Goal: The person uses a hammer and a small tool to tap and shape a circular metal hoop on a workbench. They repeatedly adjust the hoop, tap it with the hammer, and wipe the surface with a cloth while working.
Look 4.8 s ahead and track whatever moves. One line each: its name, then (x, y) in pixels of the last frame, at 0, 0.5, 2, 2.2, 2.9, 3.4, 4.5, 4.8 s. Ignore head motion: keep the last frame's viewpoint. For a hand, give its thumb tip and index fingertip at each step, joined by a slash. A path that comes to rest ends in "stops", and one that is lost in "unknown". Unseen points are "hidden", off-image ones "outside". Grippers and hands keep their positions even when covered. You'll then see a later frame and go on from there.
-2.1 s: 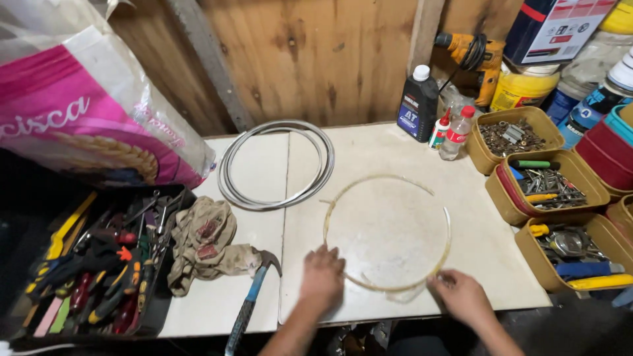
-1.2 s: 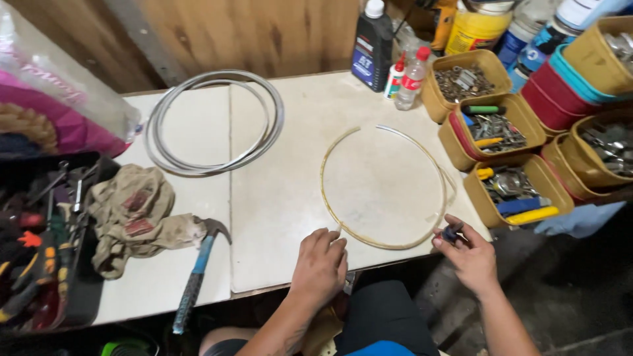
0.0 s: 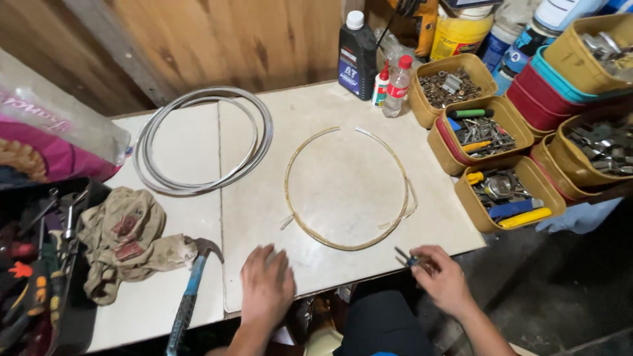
open gold-colored metal hoop: (347, 188) (346, 189) (325, 196) (325, 195) (322, 196) (319, 197) (322, 211) (322, 211)
claw hammer with blue and black handle: (192, 284) (192, 284) (192, 284) (192, 284) (192, 284) (192, 284) (199, 286) (274, 283)
stubby red and black screwdriver: (415, 261) (415, 265) (363, 239) (367, 238) (362, 235) (361, 238) (358, 238) (355, 237)
left hand: (288, 271)/(284, 254) (331, 275)/(329, 247) (305, 263)/(293, 236) (306, 263)/(294, 236) (306, 264)/(295, 235) (305, 263)/(294, 236) (200, 291)/(194, 285) (280, 296)/(279, 272)
right hand: (415, 267)/(411, 255) (416, 274)/(410, 255) (364, 247)/(360, 226) (369, 243)/(362, 226) (358, 245)/(361, 223) (354, 250)/(353, 231) (360, 247)/(349, 232) (354, 248)/(347, 233)

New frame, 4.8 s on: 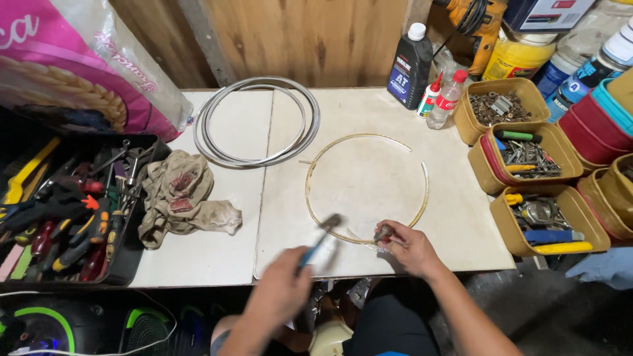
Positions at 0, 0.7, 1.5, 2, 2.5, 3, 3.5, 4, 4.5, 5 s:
claw hammer with blue and black handle: (308, 256) (360, 251) (326, 254) (325, 256) (324, 256) (358, 252) (350, 247) (357, 246) (375, 250) (328, 244)
left hand: (309, 270)/(310, 250) (355, 268)/(358, 246) (325, 266)/(324, 246) (324, 266)/(324, 247) (325, 265)/(323, 247) (360, 269)/(359, 241) (349, 263)/(347, 240) (353, 265)/(353, 240) (365, 268)/(373, 242) (328, 254)/(329, 238)

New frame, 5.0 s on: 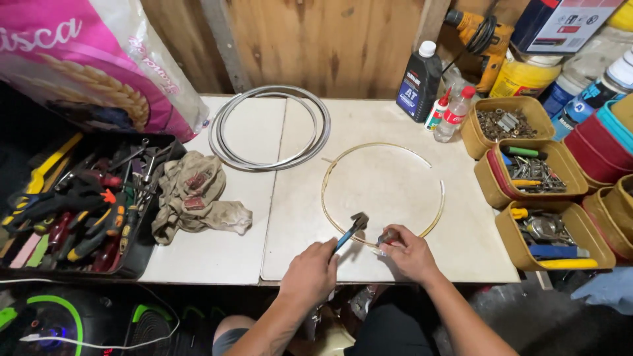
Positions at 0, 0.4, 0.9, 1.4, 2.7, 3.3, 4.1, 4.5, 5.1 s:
claw hammer with blue and black handle: (336, 247) (331, 257) (332, 263) (335, 261) (351, 247) (361, 258) (329, 263) (328, 259) (389, 238)
left hand: (336, 257)/(337, 242) (330, 269)/(329, 252) (332, 275)/(331, 255) (333, 274)/(334, 256) (351, 264)/(353, 241) (356, 276)/(359, 252) (327, 277)/(327, 258) (328, 271)/(326, 253) (382, 259)/(390, 228)

